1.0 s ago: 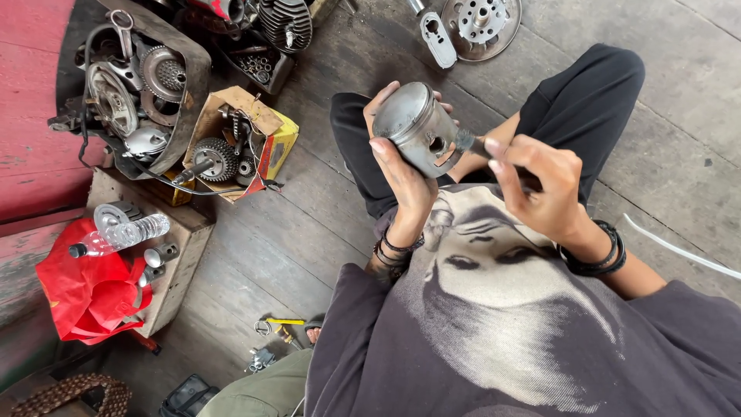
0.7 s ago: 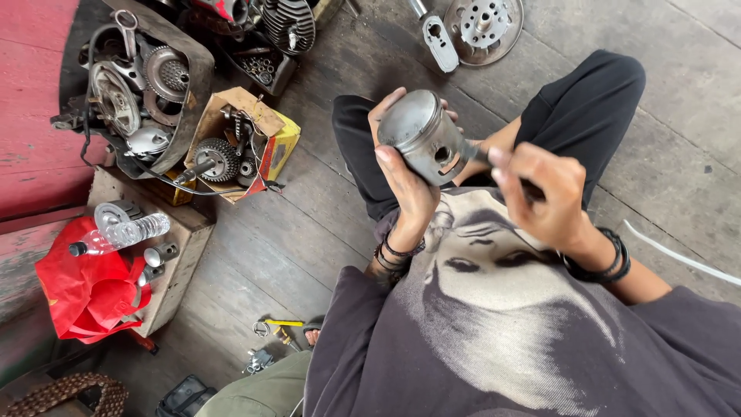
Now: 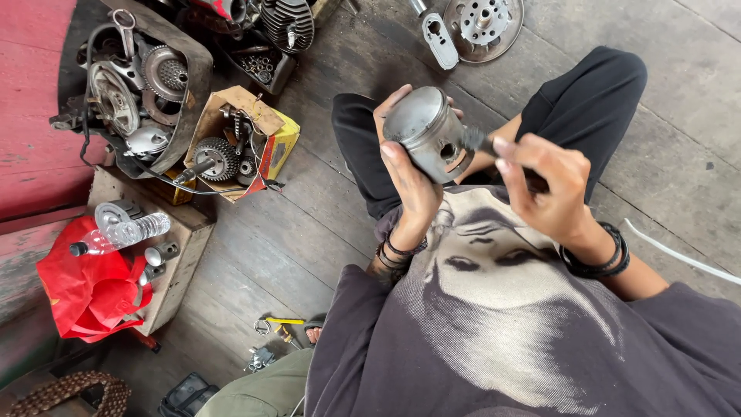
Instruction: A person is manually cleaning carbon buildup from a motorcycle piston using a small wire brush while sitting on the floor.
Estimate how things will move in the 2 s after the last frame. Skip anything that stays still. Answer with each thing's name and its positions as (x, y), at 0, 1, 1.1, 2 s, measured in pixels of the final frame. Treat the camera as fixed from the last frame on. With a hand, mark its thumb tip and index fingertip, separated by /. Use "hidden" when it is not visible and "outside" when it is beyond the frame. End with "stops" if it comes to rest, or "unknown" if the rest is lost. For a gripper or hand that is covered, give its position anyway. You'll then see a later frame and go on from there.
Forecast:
silver metal piston: (428, 133) (456, 140) (451, 140) (457, 140)
dark flat metal scraping tool: (515, 162) (558, 160) (559, 162) (562, 151)
left hand: (377, 144)/(403, 86) (445, 128)/(445, 95) (437, 125)/(442, 96) (441, 121)/(447, 95)
right hand: (499, 155)/(496, 151) (518, 163)/(505, 163) (519, 168)/(500, 169) (519, 149)/(515, 151)

